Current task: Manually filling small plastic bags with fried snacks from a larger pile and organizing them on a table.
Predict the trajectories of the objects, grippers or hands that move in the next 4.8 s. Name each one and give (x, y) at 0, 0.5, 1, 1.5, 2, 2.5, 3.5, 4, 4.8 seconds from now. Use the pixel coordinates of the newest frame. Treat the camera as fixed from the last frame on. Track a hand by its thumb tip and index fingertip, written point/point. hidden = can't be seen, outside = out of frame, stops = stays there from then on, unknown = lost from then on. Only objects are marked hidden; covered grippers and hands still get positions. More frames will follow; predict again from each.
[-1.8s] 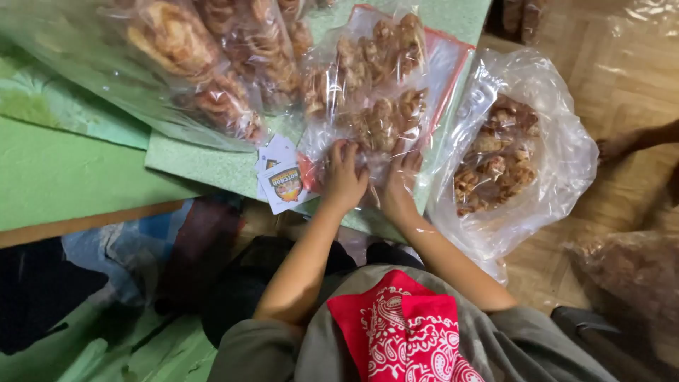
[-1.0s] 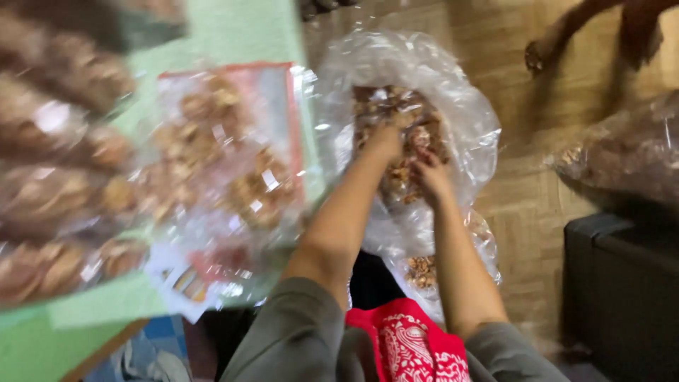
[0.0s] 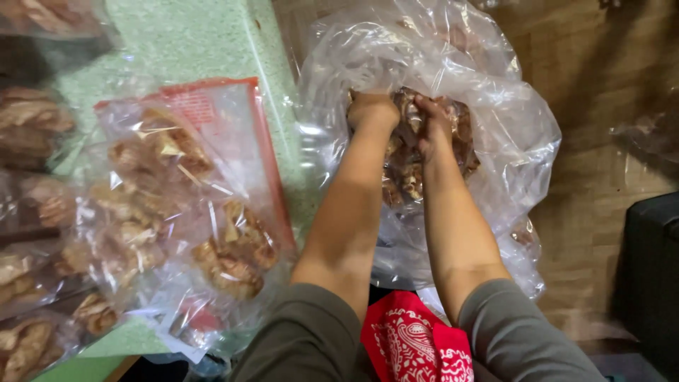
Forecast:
small clear packets of fried snacks: (416, 133) (443, 222) outside outside outside outside outside outside outside
left hand: (388, 107)/(373, 105) (397, 180)/(389, 161) outside outside outside outside outside outside outside
right hand: (416, 95)/(418, 98) (458, 255)/(450, 214) outside outside outside outside outside outside outside

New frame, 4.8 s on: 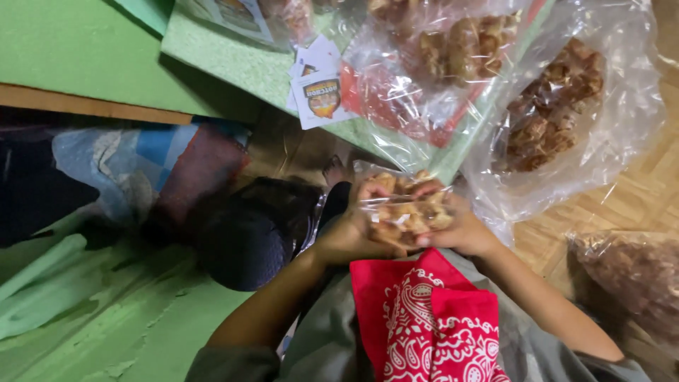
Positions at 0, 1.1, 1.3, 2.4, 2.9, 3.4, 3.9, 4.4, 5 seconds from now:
small clear packets of fried snacks: (403, 207) (467, 176) (457, 165) (446, 84) (425, 51) (424, 54) (419, 59) (418, 53) (424, 68)
medium clear bag of snack packets: (440, 53) (433, 56) (431, 52) (449, 29) (453, 36) (449, 39) (445, 45) (442, 42) (452, 45)
left hand: (402, 258)/(386, 197) (408, 120)/(404, 127) (401, 128)/(398, 125) (476, 111)/(487, 107) (492, 183)/(530, 172) (488, 206)/(525, 203) (456, 201)/(466, 151) (413, 125)/(396, 85) (311, 118)/(289, 120)
right hand: (415, 251)/(414, 198) (489, 181)/(482, 180) (477, 162)/(458, 164) (448, 106)/(477, 86) (383, 83)/(419, 53) (372, 101)/(419, 50) (391, 124)/(387, 93) (407, 95)/(418, 87) (444, 199)/(446, 186)

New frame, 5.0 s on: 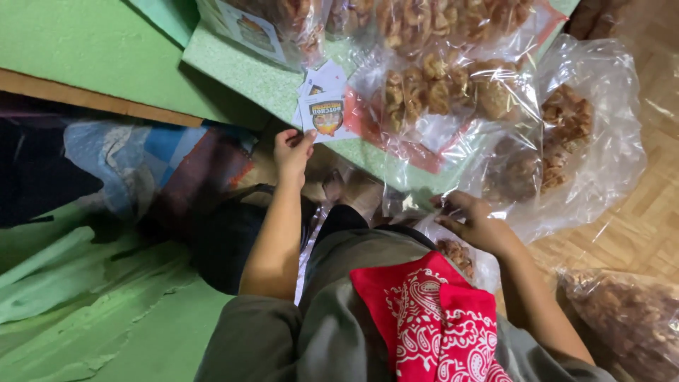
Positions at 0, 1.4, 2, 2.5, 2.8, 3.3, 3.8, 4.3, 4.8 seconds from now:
medium clear bag of snack packets: (451, 80) (449, 85) (460, 92) (449, 90) (447, 87) (454, 91) (452, 87) (452, 83) (454, 81)
white logo label card: (326, 117) (461, 219) (474, 91) (459, 53) stops
left hand: (316, 132)/(296, 132) (438, 215)/(440, 215) (452, 226)/(475, 219) (435, 218)/(456, 208) (443, 234)/(468, 229) (431, 224)/(453, 218) (428, 221)/(450, 215) stops
right hand: (433, 221)/(437, 209) (463, 226)/(470, 220) (456, 123)/(462, 118) (436, 171)/(434, 171) (391, 133)/(394, 128) (464, 144)/(520, 140) (504, 115)/(502, 106) (467, 136)/(524, 126) (455, 129)/(465, 120)

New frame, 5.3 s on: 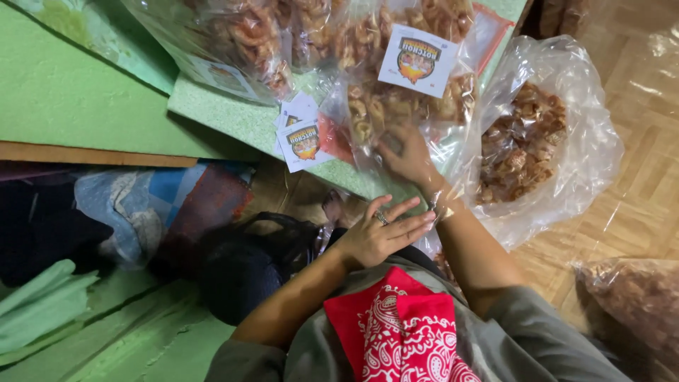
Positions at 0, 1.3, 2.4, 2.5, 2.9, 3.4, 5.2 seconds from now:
medium clear bag of snack packets: (412, 93) (402, 102) (396, 111) (395, 107) (395, 81) stops
clear plastic sack of fried snacks: (449, 270) (449, 270) (449, 270) (449, 270) (466, 289) (527, 312) outside
left hand: (413, 236)/(432, 229) (409, 246)/(425, 247) (438, 226)/(445, 219) (440, 226)/(448, 219) (477, 239)/(491, 235) (486, 299)/(461, 296) (628, 88)/(633, 42)
right hand: (374, 147)/(380, 133) (410, 244)/(414, 233) (478, 250)/(480, 252) (487, 259)/(491, 267) (466, 252)/(470, 255) (493, 296)/(488, 298) outside

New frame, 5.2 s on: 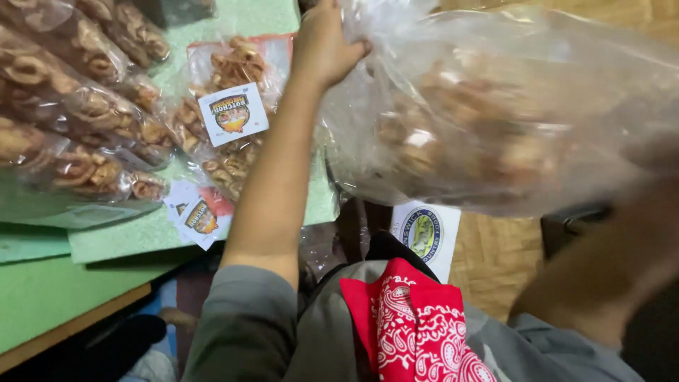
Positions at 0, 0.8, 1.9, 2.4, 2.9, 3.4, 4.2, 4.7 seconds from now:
large clear sack of snack packets: (384, 126) (384, 126) (384, 126) (384, 126) (469, 74) (454, 79) (391, 83) (408, 61)
clear plastic sack of fried snacks: (483, 117) (412, 59) (423, 95) (416, 84) (434, 63) (445, 75) (396, 125) (400, 112)
left hand: (369, 43)/(347, 12) (337, 43)/(301, 1) (410, 166)/(439, 59) (382, 127)/(384, 104) (425, 72)/(428, 33) (430, 94)/(420, 58) (367, 181)/(377, 186) (363, 167)/(364, 172)
right hand: (636, 159)/(642, 125) outside/(507, 25) (445, 127)/(442, 116) (453, 105)/(487, 99) (482, 81)/(481, 80) (474, 75)/(489, 67) (442, 85)/(447, 77) (477, 45)/(476, 39)

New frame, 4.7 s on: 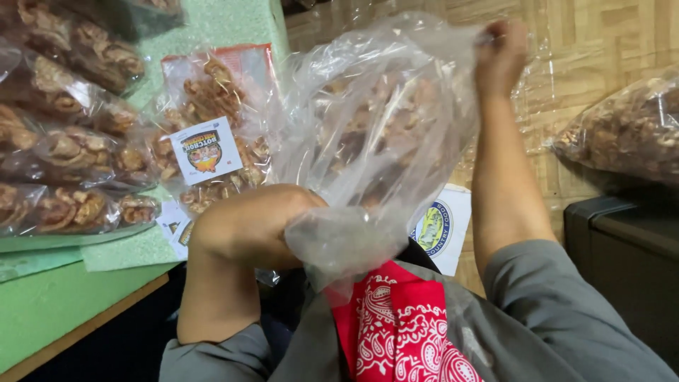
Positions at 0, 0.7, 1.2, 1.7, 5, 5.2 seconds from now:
large clear sack of snack packets: (398, 74) (373, 66) (357, 59) (334, 24) (374, 109) (406, 87)
clear plastic sack of fried snacks: (366, 170) (361, 160) (331, 136) (340, 131) (408, 143) (420, 136)
left hand: (309, 254)/(311, 258) (324, 269)/(322, 264) (294, 246)/(288, 243) (308, 229)/(307, 231) (383, 156)/(376, 119) (399, 148)/(403, 118)
right hand: (488, 42)/(486, 36) (424, 43)/(411, 28) (400, 40)/(399, 40) outside (588, 75)/(563, 63) (517, 84)/(510, 64)

